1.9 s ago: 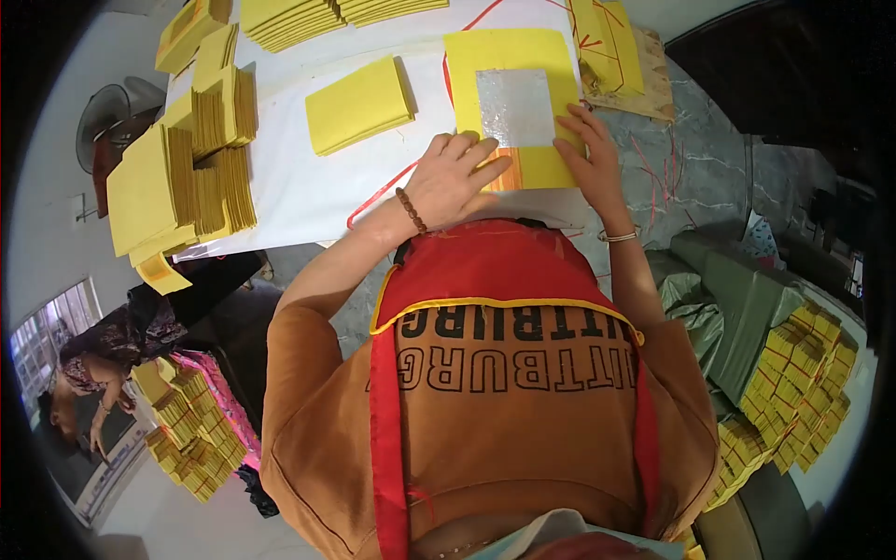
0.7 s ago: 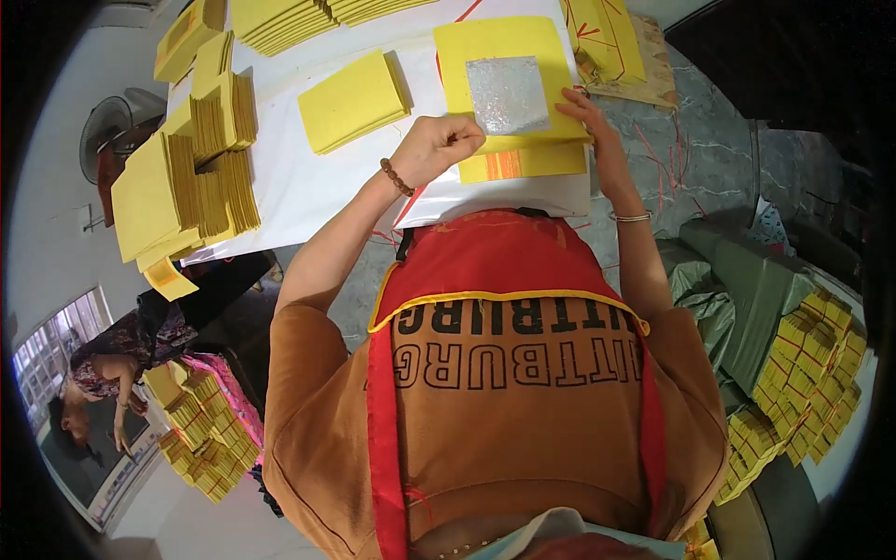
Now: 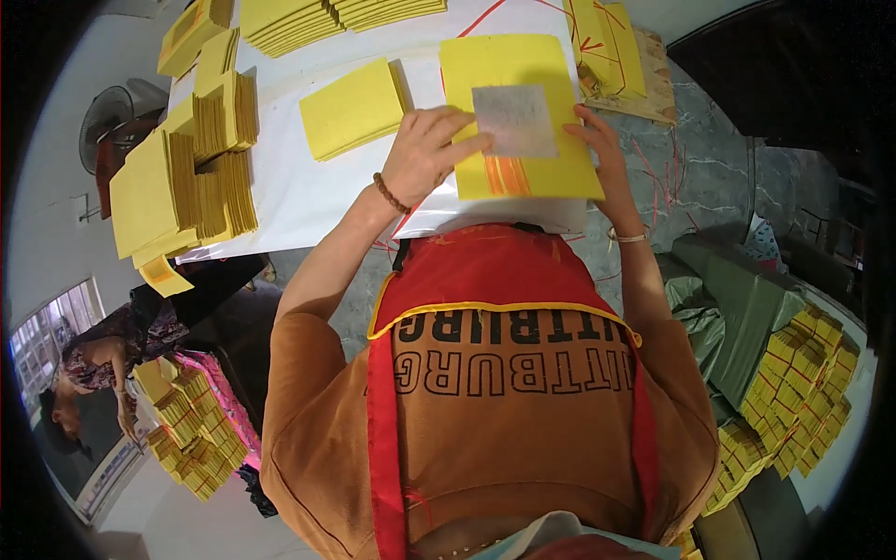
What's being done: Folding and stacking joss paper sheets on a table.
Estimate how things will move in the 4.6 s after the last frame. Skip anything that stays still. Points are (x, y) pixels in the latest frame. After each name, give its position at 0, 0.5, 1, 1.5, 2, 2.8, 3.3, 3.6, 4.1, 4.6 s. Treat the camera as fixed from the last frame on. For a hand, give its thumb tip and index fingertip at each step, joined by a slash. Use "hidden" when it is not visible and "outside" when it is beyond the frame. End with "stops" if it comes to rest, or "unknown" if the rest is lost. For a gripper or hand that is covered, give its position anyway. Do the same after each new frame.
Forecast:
yellow joss paper with silver foil: (521, 126) (515, 113) (507, 108) (514, 104) (510, 105) (444, 75) (348, 104) stops
left hand: (454, 150)/(487, 136) (461, 131)/(457, 142) (464, 120)/(460, 119) (506, 140)/(509, 97) (525, 167)/(531, 116) (425, 105)/(445, 66) (352, 127)/(360, 96) (363, 142)/(369, 108) (362, 146)/(367, 101) (489, 195)/(500, 154)
right hand: (567, 156)/(564, 135) (553, 142)/(558, 117) (551, 123)/(561, 93) (551, 122)/(562, 94) (533, 160)/(544, 120) (595, 135)/(592, 112) (581, 139)/(577, 122) (576, 139)/(573, 123) (570, 143)/(568, 123) (564, 144)/(562, 126)

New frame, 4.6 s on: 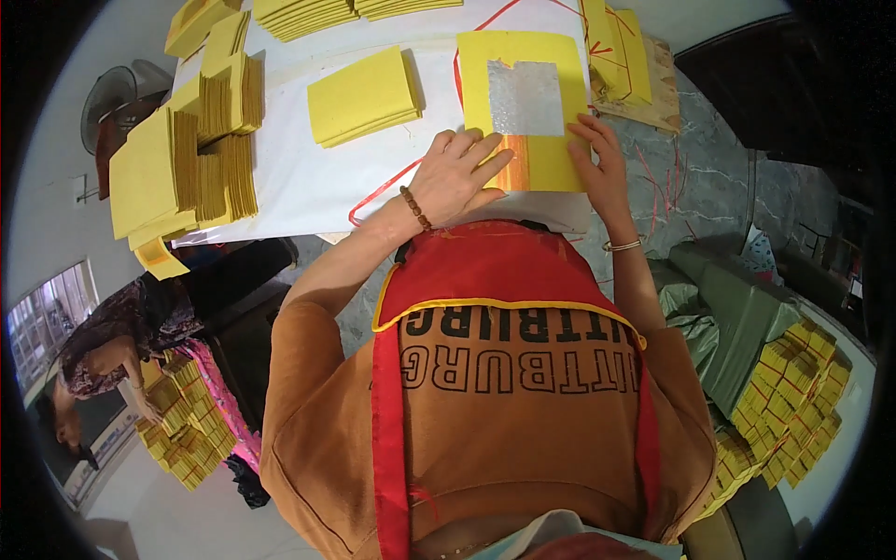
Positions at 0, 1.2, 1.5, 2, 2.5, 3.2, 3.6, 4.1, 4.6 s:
yellow joss paper with silver foil: (524, 108) (525, 96) (525, 96) (527, 104) (530, 135) (523, 111) (522, 110) (522, 112) (521, 98)
left hand: (497, 191)/(510, 151) (492, 154)/(493, 158) (490, 155)/(492, 158) (493, 175)/(503, 157) (465, 152)/(500, 140) (481, 122)/(483, 118) (477, 116)/(470, 106) (468, 114)/(462, 107) (499, 118)/(502, 86)
right hand: (573, 145)/(572, 127) (610, 130)/(579, 121) (610, 132)/(579, 122) (574, 157)/(574, 138) (574, 169)/(570, 151) (560, 135)/(574, 101) (560, 126)/(569, 96) (559, 122)/(565, 97) (554, 121)/(559, 98)

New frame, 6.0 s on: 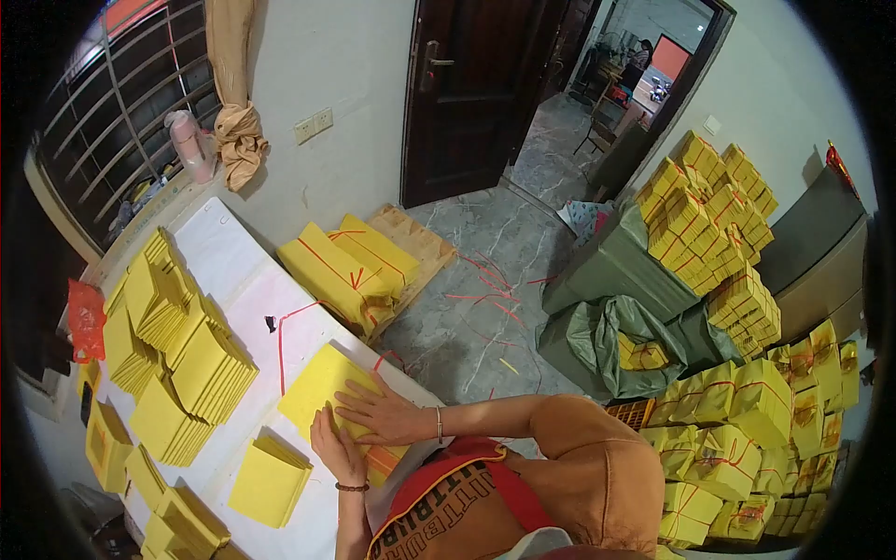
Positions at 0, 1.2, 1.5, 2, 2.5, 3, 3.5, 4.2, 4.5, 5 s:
yellow joss paper with silver foil: (340, 407) (344, 415) (338, 433) (255, 482) (261, 478) stops
left hand: (346, 433)/(327, 407) (364, 438)/(352, 411) (347, 460)/(334, 427) (272, 489)/(259, 464) (286, 485)/(268, 462) (308, 484)/(277, 459) (309, 474)/(274, 458) (362, 453)/(339, 435) (398, 457)/(373, 433) (373, 445)/(372, 439)
right hand: (360, 443)/(339, 409) (364, 387)/(347, 372) (386, 355)/(370, 347) (381, 374)/(367, 358) (385, 377)/(370, 364) (386, 374)/(373, 361) (380, 374)/(367, 362) (382, 387)/(368, 373) (376, 381)/(364, 377) (378, 367)/(366, 376)

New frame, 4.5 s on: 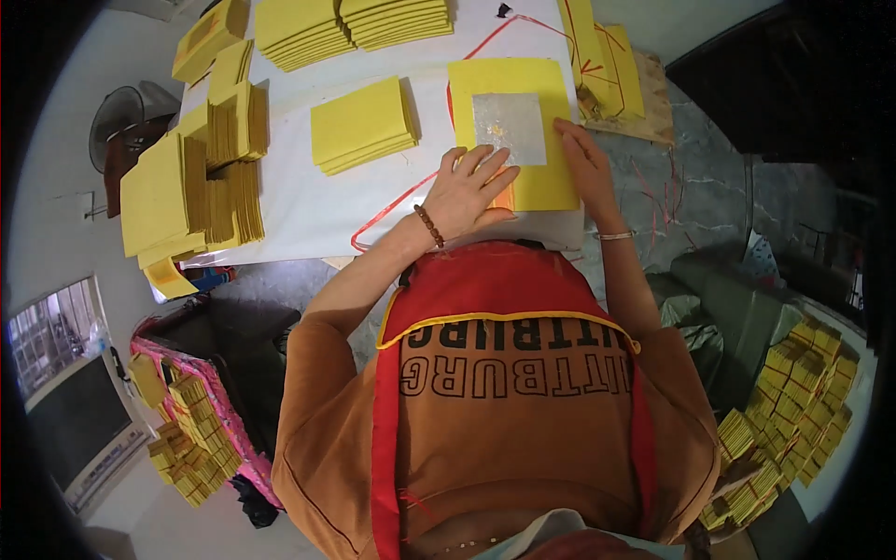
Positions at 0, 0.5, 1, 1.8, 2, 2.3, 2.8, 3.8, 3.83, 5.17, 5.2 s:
yellow joss paper with silver foil: (510, 133) (512, 130) (511, 129) (511, 132) (512, 131) (517, 132) (517, 159) (510, 137) (511, 137) stops
left hand: (507, 215)/(514, 173) (504, 181)/(506, 177) (501, 173)/(501, 176) (502, 168)/(503, 172) (495, 165)/(502, 165) (478, 170)/(500, 142) (477, 192)/(487, 183) (467, 144)/(462, 156) (465, 143)/(460, 156) (527, 188)/(528, 140) (525, 185)/(526, 140)
right hand: (565, 139)/(555, 126) (583, 131)/(558, 126) (587, 131)/(559, 125) (553, 184)/(549, 140) (553, 175)/(551, 139) (560, 165)/(558, 132) (559, 206)/(557, 189) (551, 145)/(559, 126) (551, 146)/(560, 127) (525, 190)/(536, 145) (523, 191)/(536, 146)

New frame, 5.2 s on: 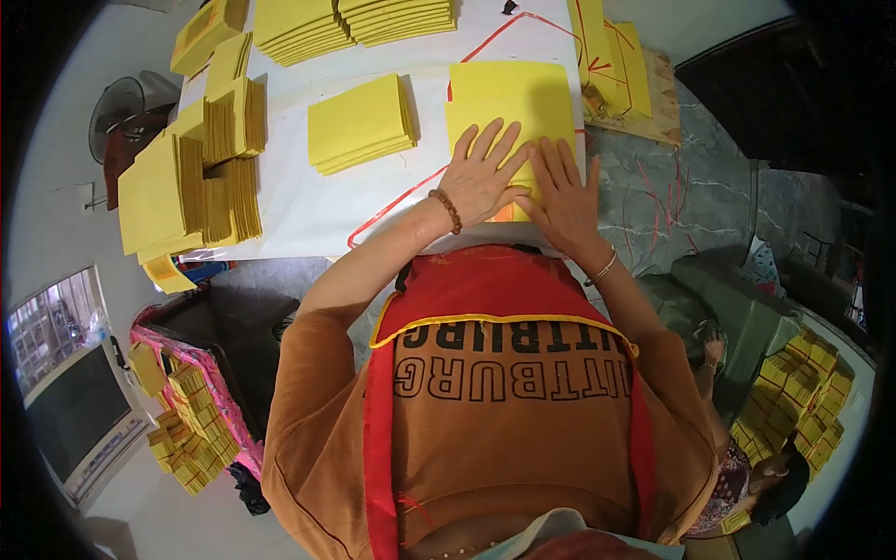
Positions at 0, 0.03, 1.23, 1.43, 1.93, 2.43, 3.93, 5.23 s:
yellow joss paper with silver foil: (514, 137) (515, 137) (357, 120) stops
left hand: (523, 190)/(527, 142) (522, 187)/(525, 141) (364, 147)/(372, 119) (359, 149)/(368, 117) (382, 158)/(386, 128) (384, 156)/(389, 124) (481, 165)/(484, 169) (488, 229)/(521, 188)
right hand: (521, 192)/(534, 147) (520, 193)/(535, 147) (601, 137)/(589, 117) (598, 139)/(579, 123) (588, 138)/(571, 128) (556, 161)/(555, 135) (584, 148)/(560, 133) (566, 159)/(552, 145)

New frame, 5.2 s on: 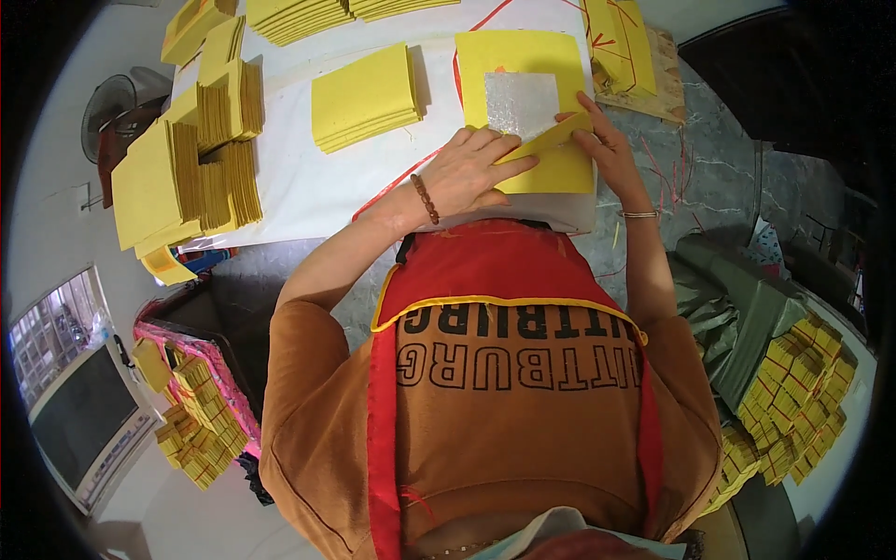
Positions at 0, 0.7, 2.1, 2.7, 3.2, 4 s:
yellow joss paper with silver foil: (522, 101) (524, 100) (526, 97) (535, 135) (521, 115) (523, 113)
left hand: (501, 203)/(534, 160) (503, 169)/(502, 163) (494, 146)/(488, 126) (476, 150)/(502, 143) (474, 125)/(476, 121) (518, 128)/(520, 94)
right hand: (578, 132)/(563, 117) (577, 131)/(569, 107) (572, 129)/(569, 100) (580, 153)/(581, 139) (566, 137)/(575, 107) (561, 129)/(570, 103)

